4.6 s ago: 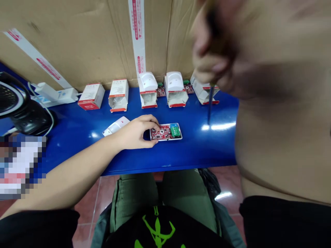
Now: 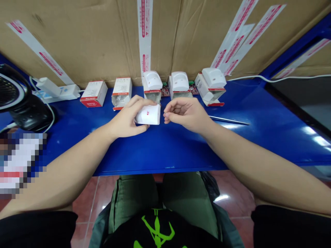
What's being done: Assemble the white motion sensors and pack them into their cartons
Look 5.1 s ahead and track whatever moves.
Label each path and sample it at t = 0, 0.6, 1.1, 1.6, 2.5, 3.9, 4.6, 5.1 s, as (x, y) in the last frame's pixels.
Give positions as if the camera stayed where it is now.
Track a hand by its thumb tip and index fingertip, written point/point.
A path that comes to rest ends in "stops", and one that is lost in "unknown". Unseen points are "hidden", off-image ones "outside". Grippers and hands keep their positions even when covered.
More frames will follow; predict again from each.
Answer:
yellow and black screwdriver: (216, 118) (216, 118) (216, 118) (216, 118) (216, 118) (216, 118) (181, 110) (246, 55)
white motion sensor shell: (147, 114) (151, 116) (152, 114) (152, 114) (153, 116) (154, 116) (152, 120) (151, 124)
left hand: (147, 125)/(155, 106) (151, 125)/(158, 105) (152, 123)/(157, 102) (152, 123)/(157, 101) (152, 125)/(158, 103) (153, 125)/(159, 104) (151, 129)/(159, 110) (153, 133)/(158, 116)
right hand: (161, 119)/(166, 114) (159, 118)/(163, 115) (160, 111)/(162, 112) (161, 111)/(162, 112) (165, 111)/(163, 116) (166, 112)/(162, 116) (178, 110)/(186, 111) (230, 67)/(242, 92)

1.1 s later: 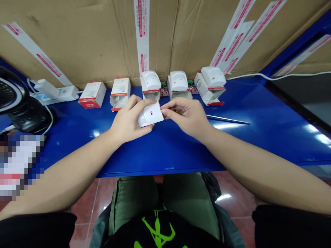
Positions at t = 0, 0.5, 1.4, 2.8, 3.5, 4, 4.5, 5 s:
yellow and black screwdriver: (213, 117) (213, 117) (213, 117) (213, 117) (180, 110) (245, 53) (225, 71) (219, 105)
white motion sensor shell: (150, 115) (151, 115) (151, 116) (152, 117) (151, 120) (150, 125) stops
left hand: (150, 124)/(155, 102) (150, 124)/(155, 102) (151, 125)/(156, 103) (151, 125)/(157, 104) (150, 130)/(157, 110) (151, 134)/(156, 116) (143, 118)/(139, 121) (154, 125)/(150, 118)
right hand: (158, 112)/(160, 112) (159, 112)/(161, 113) (163, 112)/(162, 116) (164, 112)/(161, 116) (177, 110)/(185, 111) (229, 66)/(241, 91) (220, 60)/(217, 78) (215, 114)/(223, 112)

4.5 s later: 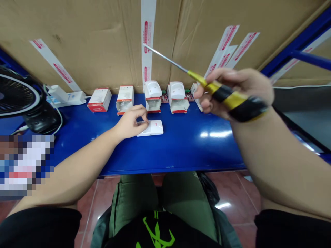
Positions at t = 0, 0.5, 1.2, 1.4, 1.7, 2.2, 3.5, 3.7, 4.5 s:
yellow and black screwdriver: (212, 87) (212, 112) (201, 127) (201, 127) (201, 126) (200, 127) (195, 126) (194, 127) (198, 128)
left hand: (147, 121)/(143, 124) (157, 128)/(153, 122) (152, 133)/(160, 126) (151, 133)/(159, 127) (152, 133)/(160, 127) (151, 133)/(159, 127) (150, 132)/(159, 126) (150, 133)/(159, 127) (154, 135)/(162, 124)
right hand: (208, 80)/(207, 91) (209, 119)/(216, 117) (200, 130)/(209, 133) (200, 130)/(208, 134) (201, 128)/(206, 132) (196, 132)/(199, 131) (190, 130)/(193, 131) (188, 130)/(194, 134) (191, 132)/(195, 135)

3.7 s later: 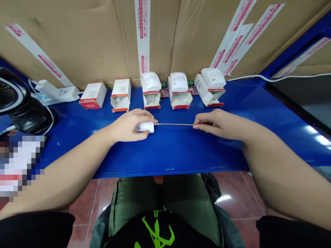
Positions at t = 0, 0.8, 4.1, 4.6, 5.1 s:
yellow and black screwdriver: (198, 125) (203, 126) (225, 125) stops
clear plastic bag: hidden hidden (189, 107) (177, 110) (175, 113)
right hand: (191, 129)/(197, 133) (194, 130)/(198, 134) (182, 81)/(176, 85) (192, 91)/(179, 86) (171, 104)/(178, 99)

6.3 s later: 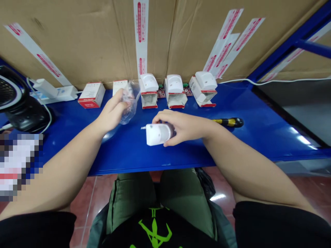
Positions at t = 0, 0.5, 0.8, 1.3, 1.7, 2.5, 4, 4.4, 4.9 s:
white motion sensor shell: (159, 134) (169, 97) (169, 99) (166, 98) (163, 96) (158, 109) (149, 109) (150, 107) (157, 117)
clear plastic bag: (129, 103) (144, 111) (145, 112) (141, 110) (143, 114) (143, 138) (158, 133) (162, 131) (164, 129)
left hand: (131, 102)/(130, 101) (150, 118)/(143, 113) (149, 116)/(145, 110) (148, 116)/(143, 106) (151, 118)/(145, 105) (158, 129)/(156, 93) (148, 112)/(136, 100) (147, 113)/(133, 100) (151, 121)/(137, 112)
right hand: (163, 146)/(153, 128) (161, 102)/(169, 88) (156, 112)/(166, 90) (162, 98)/(171, 93) (165, 96)/(170, 91) (154, 104)/(166, 96) (154, 115)/(158, 104) (147, 120)/(149, 117) (149, 118)/(150, 113)

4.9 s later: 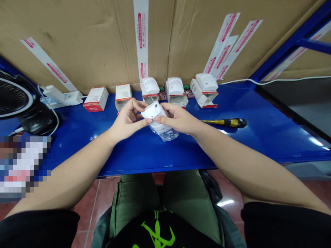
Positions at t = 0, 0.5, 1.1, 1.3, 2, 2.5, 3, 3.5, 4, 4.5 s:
white motion sensor shell: (158, 118) (158, 115) (156, 120) (155, 121) (152, 126) (151, 128) (157, 113) (154, 106) (156, 104) (156, 115)
clear plastic bag: (165, 130) (160, 127) (154, 122) (153, 121) (153, 124) (149, 127) (155, 111) (153, 104) (158, 106) (156, 119)
red and white carton: (123, 95) (123, 95) (123, 95) (123, 95) (123, 95) (124, 99) (115, 95) (124, 75) (129, 81) (149, 98)
left hand: (152, 123)/(139, 114) (153, 122)/(149, 108) (147, 110)/(142, 110) (148, 114)/(145, 105) (150, 135)/(155, 119) (120, 104)/(115, 97) (108, 90)/(107, 89) (132, 104)/(131, 101) (138, 110)/(134, 109) (145, 119)/(144, 122)
right hand: (150, 120)/(152, 115) (154, 110)/(156, 105) (156, 116)/(157, 103) (153, 116)/(160, 115) (158, 129)/(154, 111) (154, 122)/(155, 118) (160, 103)/(167, 102) (160, 96)/(158, 98) (163, 114)/(162, 99) (154, 121)/(155, 99)

